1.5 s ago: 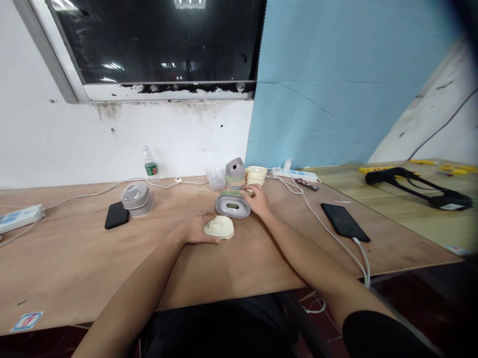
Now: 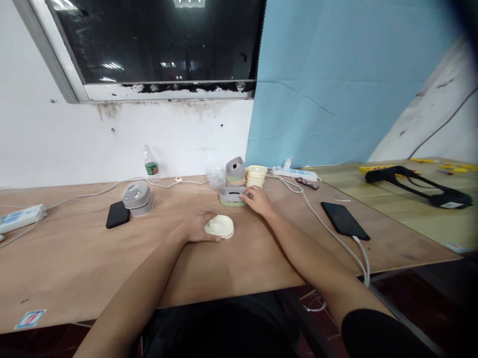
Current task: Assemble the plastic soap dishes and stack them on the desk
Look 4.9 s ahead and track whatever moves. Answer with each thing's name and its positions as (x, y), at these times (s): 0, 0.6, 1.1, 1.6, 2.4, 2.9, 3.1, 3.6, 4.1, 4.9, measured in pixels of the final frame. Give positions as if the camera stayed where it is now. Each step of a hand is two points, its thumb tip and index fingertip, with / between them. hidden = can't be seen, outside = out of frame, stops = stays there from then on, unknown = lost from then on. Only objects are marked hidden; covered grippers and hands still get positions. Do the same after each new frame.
cream soap dish base: (219, 227) (219, 227) (214, 211) (276, 157) (256, 169) stops
clear soap dish lid: (136, 191) (136, 191) (136, 191) (137, 190) (138, 187) (201, 199) (219, 214) (216, 214) (206, 205) (216, 176)
gray slotted soap tray: (137, 198) (137, 198) (137, 198) (138, 195) (139, 193) (202, 203) (219, 218) stops
left hand: (220, 242)/(218, 217) (220, 240)/(217, 215) (209, 214)/(209, 203) (155, 195)/(134, 187) (150, 196)/(133, 188) (199, 213)/(195, 195) (209, 223)/(206, 209) (207, 214)/(206, 204) (184, 193)/(194, 207) (213, 220)/(211, 210)
right hand: (240, 195)/(244, 196) (241, 195)/(244, 197) (225, 209)/(219, 204) (279, 171)/(279, 167) (259, 174)/(260, 168) (256, 182)/(255, 178) (235, 203)/(232, 198) (227, 216)/(224, 201) (220, 207)/(210, 205) (217, 171)/(216, 164)

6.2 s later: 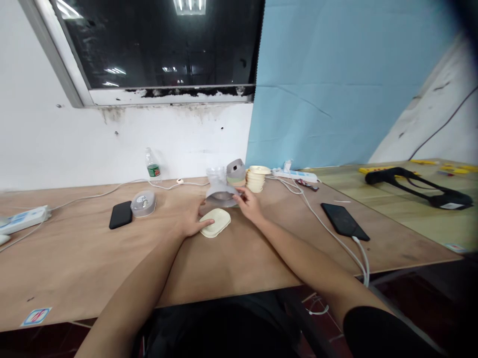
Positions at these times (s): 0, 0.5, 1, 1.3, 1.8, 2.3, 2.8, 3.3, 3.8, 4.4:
gray slotted soap tray: (222, 197) (242, 182) (233, 191) stops
cream soap dish base: (215, 223) (215, 223) (215, 221) (217, 222) (212, 208) (261, 184) (259, 203) (261, 203) stops
clear soap dish lid: (143, 202) (143, 202) (143, 202) (143, 202) (143, 202) (145, 198) (171, 201) (172, 201) (203, 208) (205, 212)
gray slotted soap tray: (144, 208) (144, 208) (144, 208) (144, 208) (144, 208) (147, 202) (173, 206) (174, 206) (204, 213) (206, 218)
left hand: (213, 221)/(206, 200) (212, 219)/(209, 208) (212, 219)/(210, 212) (215, 238)/(215, 210) (203, 212)/(201, 196) (157, 202)/(144, 198) (174, 200)/(169, 198) (180, 206)/(170, 198) (205, 219)/(202, 204) (208, 217)/(204, 201)
right hand: (234, 196)/(234, 189) (257, 182)/(254, 182) (250, 188)/(250, 186) (245, 191)/(244, 187) (226, 209)/(221, 205) (266, 187)/(265, 184) (253, 195)/(257, 200) (248, 194)/(248, 199) (224, 209)/(219, 202) (220, 213)/(217, 199)

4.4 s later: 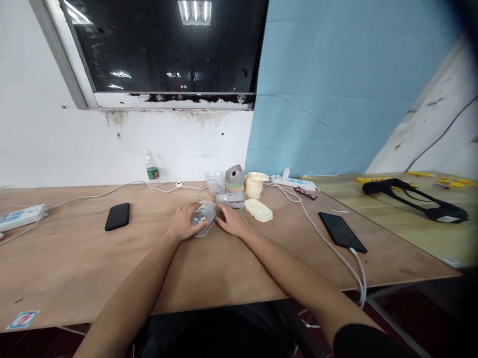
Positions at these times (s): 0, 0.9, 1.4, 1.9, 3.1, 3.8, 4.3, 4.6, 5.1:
clear soap dish lid: (203, 215) (200, 211) (216, 190) (234, 185) (216, 174) stops
gray slotted soap tray: (204, 221) (201, 222) (203, 219) (206, 215) (203, 207) (205, 202) (193, 196) (196, 200) (201, 205)
cream soap dish base: hidden hidden hidden hidden hidden (201, 212) (234, 187) (273, 181) (260, 202)
left hand: (207, 220)/(203, 203) (183, 198)/(190, 194) (202, 211)/(198, 199) (210, 227)/(205, 209) (211, 218)/(204, 206) (196, 206)/(200, 215) (187, 200)/(194, 203) (193, 203)/(195, 205) (202, 211)/(200, 211)
right hand: (218, 216)/(216, 202) (219, 213)/(212, 204) (230, 202)/(226, 196) (244, 193)/(245, 188) (218, 196)/(216, 198) (220, 204)/(218, 200) (248, 193)/(247, 184) (282, 192)/(282, 190) (258, 198)/(262, 199)

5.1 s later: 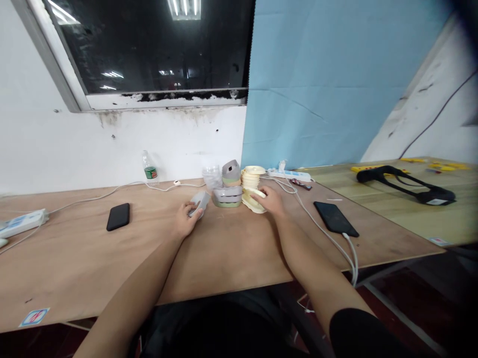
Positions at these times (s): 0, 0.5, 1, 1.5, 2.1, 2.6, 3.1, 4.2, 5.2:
gray slotted soap tray: (199, 204) (200, 203) (201, 202) (201, 204) (211, 203) (201, 201) (225, 186) stops
cream soap dish base: (255, 197) (252, 203) (256, 204) (256, 204) (256, 204) (256, 204) (256, 204) (250, 201) (204, 229)
left hand: (200, 210)/(199, 209) (203, 212)/(201, 207) (203, 210)/(201, 207) (204, 211)/(203, 209) (200, 208)/(201, 201) (189, 200)/(191, 201) (199, 206)/(199, 205) (204, 221)/(195, 211) (190, 203)/(191, 205)
right hand: (254, 193)/(258, 194) (252, 188)/(253, 195) (215, 213)/(216, 216) (214, 214)/(215, 213) (224, 203)/(224, 199) (213, 213)/(209, 209) (239, 186)/(236, 180) (243, 207)/(252, 194) (205, 232)/(200, 221)

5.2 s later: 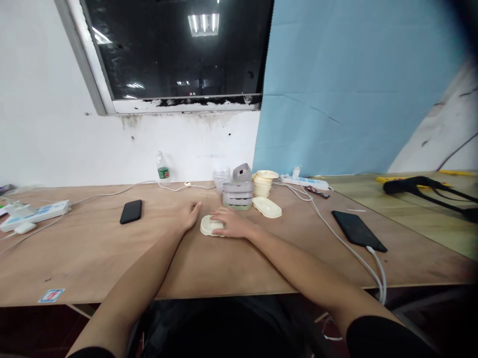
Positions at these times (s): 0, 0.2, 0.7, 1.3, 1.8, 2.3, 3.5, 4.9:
clear soap dish lid: (221, 175) (221, 175) (221, 175) (221, 175) (221, 175) (221, 175) (222, 177) (215, 207)
gray slotted soap tray: (238, 187) (238, 187) (236, 187) (218, 199) (219, 214) (217, 220) stops
left hand: (199, 202)/(200, 205) (214, 217)/(211, 209) (217, 221)/(216, 214) (204, 202)/(201, 195) (207, 208)/(198, 220) (205, 215)/(198, 225) (203, 214)/(199, 224) (203, 203)/(200, 193)
right hand: (213, 233)/(208, 221) (229, 205)/(226, 198) (248, 195)/(248, 184) (234, 204)/(232, 193) (228, 204)/(232, 215) (226, 211)/(231, 220) (224, 171)/(220, 168) (231, 202)/(230, 199)

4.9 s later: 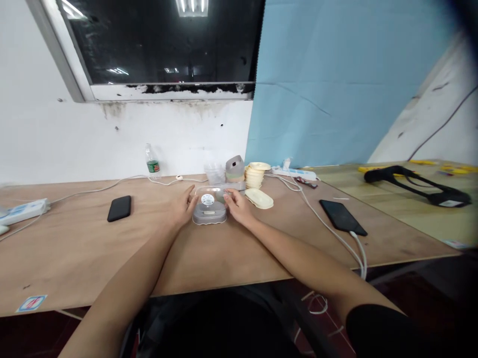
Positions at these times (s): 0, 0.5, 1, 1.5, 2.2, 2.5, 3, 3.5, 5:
clear soap dish lid: (209, 200) (209, 208) (210, 209) (206, 208) (191, 201) (176, 195) (158, 192) (150, 195) (143, 197)
gray slotted soap tray: (210, 213) (210, 215) (210, 216) (206, 215) (194, 206) (178, 198) (159, 195) (151, 198) (143, 203)
left hand: (197, 196)/(194, 186) (196, 199)/(197, 203) (198, 201)/(199, 203) (198, 197)/(198, 197) (201, 207)/(198, 198) (184, 203)/(186, 194) (165, 200)/(167, 191) (164, 198)/(160, 194) (198, 212)/(195, 206)
right hand: (225, 194)/(224, 191) (218, 202)/(218, 201) (219, 203)/(220, 200) (216, 210)/(216, 203) (216, 217)/(215, 210) (217, 217)/(215, 211) (217, 217)/(216, 211) (217, 217)/(215, 211) (249, 199)/(256, 191)

